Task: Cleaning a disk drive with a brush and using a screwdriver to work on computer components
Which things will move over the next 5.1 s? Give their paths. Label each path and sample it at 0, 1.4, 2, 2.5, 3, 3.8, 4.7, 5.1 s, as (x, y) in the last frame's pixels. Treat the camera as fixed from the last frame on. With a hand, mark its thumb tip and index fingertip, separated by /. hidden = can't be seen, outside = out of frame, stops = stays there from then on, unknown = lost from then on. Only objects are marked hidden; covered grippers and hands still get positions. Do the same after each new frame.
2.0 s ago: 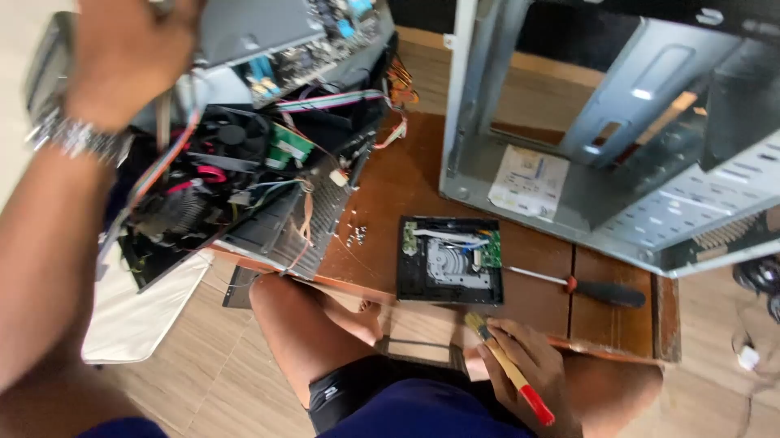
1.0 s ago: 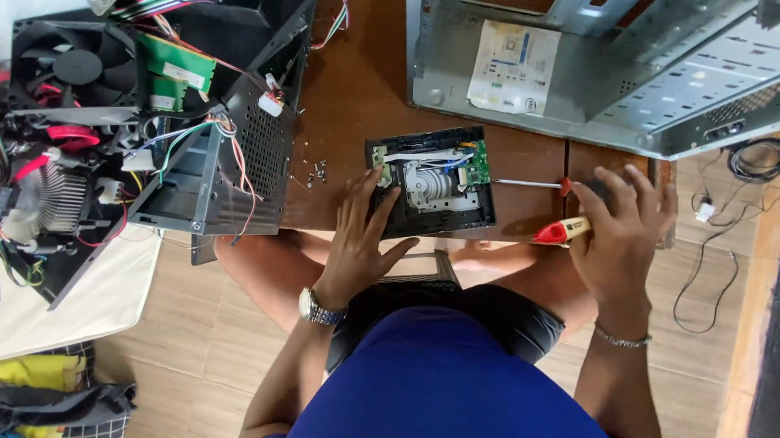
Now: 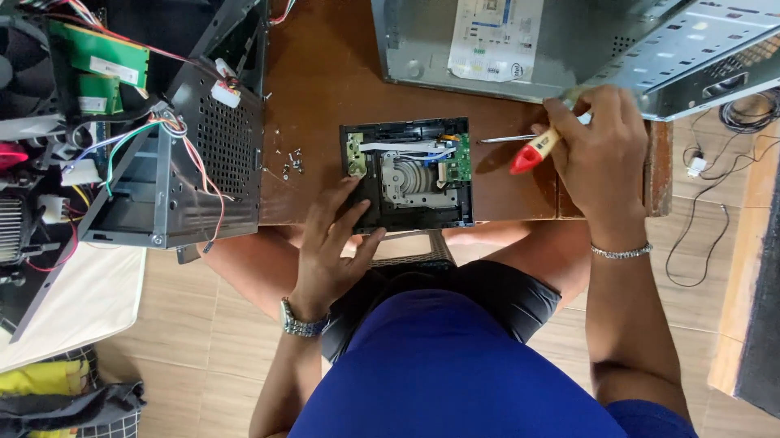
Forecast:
open optical disk drive: (407, 174) (420, 173) (422, 169) (422, 170) (428, 169) (428, 172) (417, 175) (418, 170)
wooden paintbrush with red tip: (548, 137) (502, 104) stops
left hand: (382, 228)/(368, 204) (457, 195)/(459, 156) (459, 188)/(475, 132) (464, 186)/(479, 133) (470, 186)/(474, 135) (466, 184)/(464, 160) (454, 180)/(450, 164) (413, 237)/(395, 142)
right hand: (531, 117)/(550, 102) (469, 167)/(480, 158) (473, 173)/(484, 149) (479, 174)/(486, 149) (488, 174)/(492, 154) (480, 184)/(489, 167) (486, 174)/(483, 167) (467, 226)/(473, 194)

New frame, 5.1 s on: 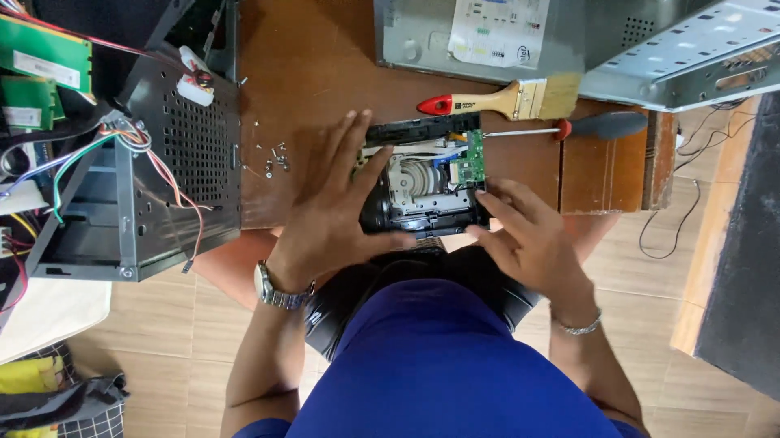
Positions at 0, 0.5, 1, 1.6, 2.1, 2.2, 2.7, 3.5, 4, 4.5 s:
open optical disk drive: (423, 175) (416, 192) (414, 194) (421, 184) (414, 180) (414, 180) (414, 180) (418, 173) stops
black and red handled screwdriver: (573, 128) (573, 128) (573, 128) (567, 130) (576, 144) (574, 142) (575, 139) (531, 215) (516, 207) (505, 204)
left hand: (416, 247)/(395, 142) (427, 260)/(370, 167) (420, 271)/(382, 178) (421, 255)/(389, 163) (419, 334)/(398, 254) outside/(445, 395) outside/(459, 390) (440, 235)/(415, 167) stops
right hand: (471, 231)/(479, 197) (531, 113)/(519, 87) (532, 94)/(538, 79) (574, 144)/(564, 124) (589, 143)/(571, 132) (584, 151)/(583, 128) (592, 154)/(608, 135) (537, 240)/(588, 217) (510, 225)/(548, 190) (471, 230)/(523, 176)

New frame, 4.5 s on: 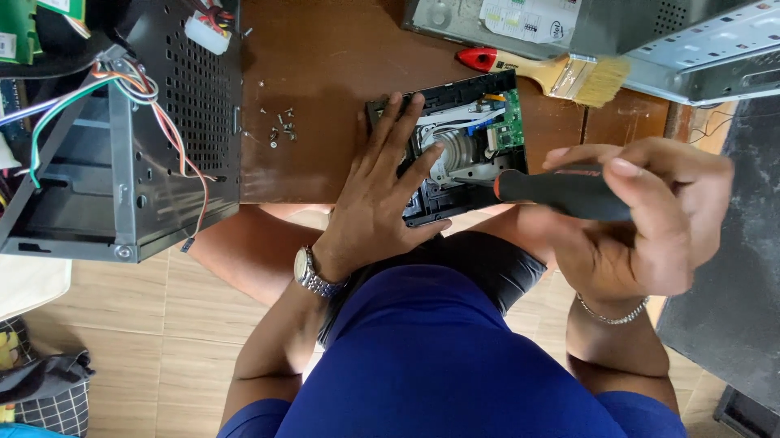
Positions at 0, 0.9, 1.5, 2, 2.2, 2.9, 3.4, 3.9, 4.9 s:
open optical disk drive: (446, 148) (463, 162) (456, 158) stops
black and red handled screwdriver: (542, 190) (557, 208) (552, 202) (543, 186) (541, 184) (562, 165) (533, 163) (523, 166) (556, 138)
left hand: (457, 221)/(450, 142) (477, 188)/(505, 143) (432, 179)/(446, 145) (415, 182)/(429, 156) (424, 183)/(430, 155) (426, 185)/(428, 156) (417, 180)/(430, 166) stops
right hand: (529, 217)/(608, 160) (542, 233)/(577, 161) (531, 216)/(605, 165) (500, 195)/(601, 137) (504, 203)/(587, 139) (543, 168)/(642, 100) (510, 169)/(601, 103) (495, 170)/(580, 102) (542, 127)/(641, 57)

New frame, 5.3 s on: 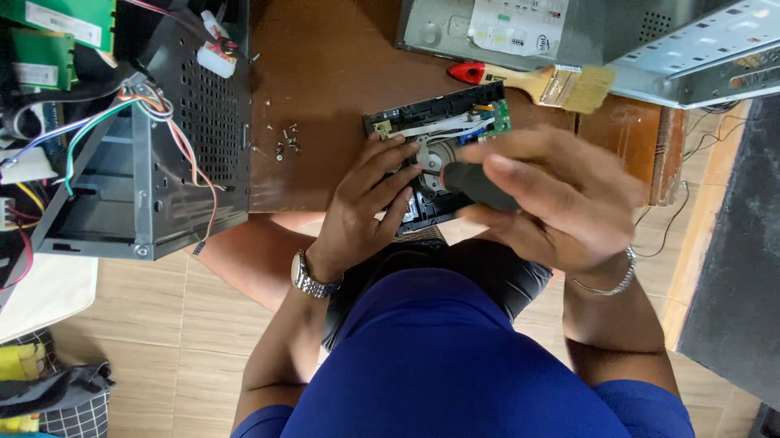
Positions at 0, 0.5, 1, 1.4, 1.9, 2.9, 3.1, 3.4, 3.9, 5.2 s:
open optical disk drive: (442, 157) (442, 161) (442, 161) (445, 161) (453, 162) (462, 207) (457, 204) (462, 204) (478, 188) (565, 212)
wooden paintbrush with red tip: (534, 83) (534, 83) (534, 83) (534, 83) (534, 83) (537, 83) (535, 84) (560, 83) (634, 198) (672, 257)
black and red handled screwdriver: (478, 183) (471, 195) (467, 188) (554, 170) (628, 161) (659, 150) stops
left hand: (410, 185)/(421, 169) (414, 193)/(416, 159) (400, 188)/(417, 160) (436, 223)/(401, 149) (437, 232)/(403, 126) (446, 293)/(416, 215) (448, 284)/(419, 226) (456, 282)/(419, 218) (466, 281)/(462, 241) (491, 341)/(464, 359)
right hand: (463, 211)/(490, 160) (461, 213)/(492, 171) (467, 212)/(479, 152) (559, 181)/(641, 131) (675, 154)/(703, 149) (572, 88)/(570, 72) (565, 86)/(564, 78) (578, 92)/(585, 89) (598, 195)/(655, 190) (604, 347)/(640, 338)

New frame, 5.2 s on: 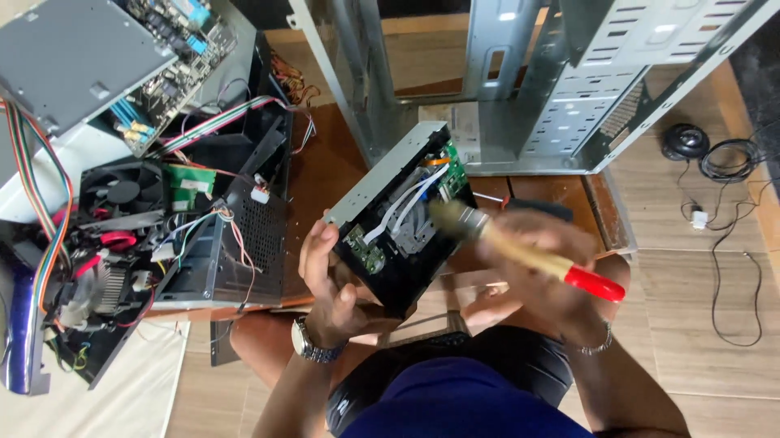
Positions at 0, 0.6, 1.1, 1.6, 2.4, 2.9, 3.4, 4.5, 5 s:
open optical disk drive: (401, 217) (403, 228) (439, 210) (449, 184) (443, 197) (435, 204) (422, 203) (407, 207) (405, 202)
wooden paintbrush with red tip: (522, 249) (532, 235) (539, 227) (552, 268) (519, 267) (522, 266) (471, 307) (475, 285) (517, 283)
left hand: (400, 319)/(347, 296) (397, 334)/(325, 282) (385, 264)/(369, 179) (428, 238)/(416, 184) (431, 254)/(421, 206) (427, 258)/(418, 216) (379, 244)/(385, 214) (367, 251)/(359, 190) (400, 251)/(362, 198)
right hand: (462, 302)/(476, 288) (531, 222)/(521, 210) (560, 200)/(533, 211) (699, 335)/(511, 266) (452, 229)/(459, 203) (523, 251)/(502, 245) (484, 300)/(441, 259) (410, 300)/(398, 282) (469, 286)/(455, 269)

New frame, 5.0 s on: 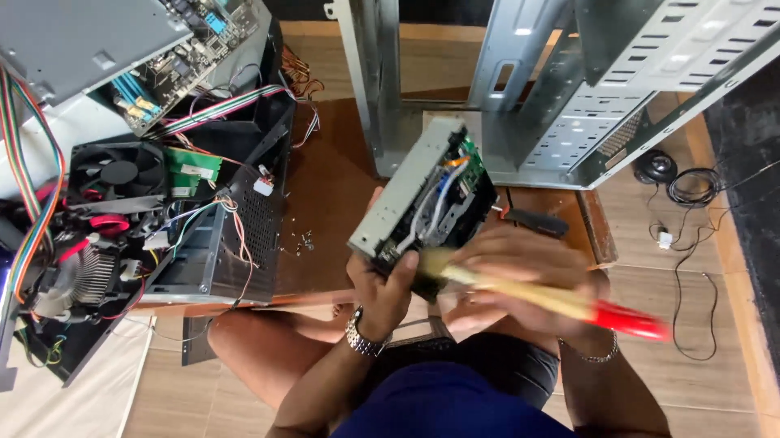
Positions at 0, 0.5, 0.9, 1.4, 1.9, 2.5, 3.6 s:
open optical disk drive: (424, 204) (446, 238) (435, 238) (421, 236) (406, 247) (391, 256) (401, 286)
wooden paintbrush with red tip: (534, 293) (514, 308) (508, 253) (530, 228) (529, 229) (535, 214) (534, 269)
left hand: (415, 254)/(379, 198) (446, 313)/(419, 240) (434, 314)/(412, 238) (415, 281)/(389, 233) (384, 269)/(382, 246) (335, 246)/(350, 239) (351, 254)/(357, 258)
right hand: (491, 294)/(476, 276) (461, 295)/(460, 267) (484, 244)/(469, 226) (501, 249)/(492, 234) (479, 225)/(487, 210) (504, 220)/(507, 206) (538, 266)/(500, 292)

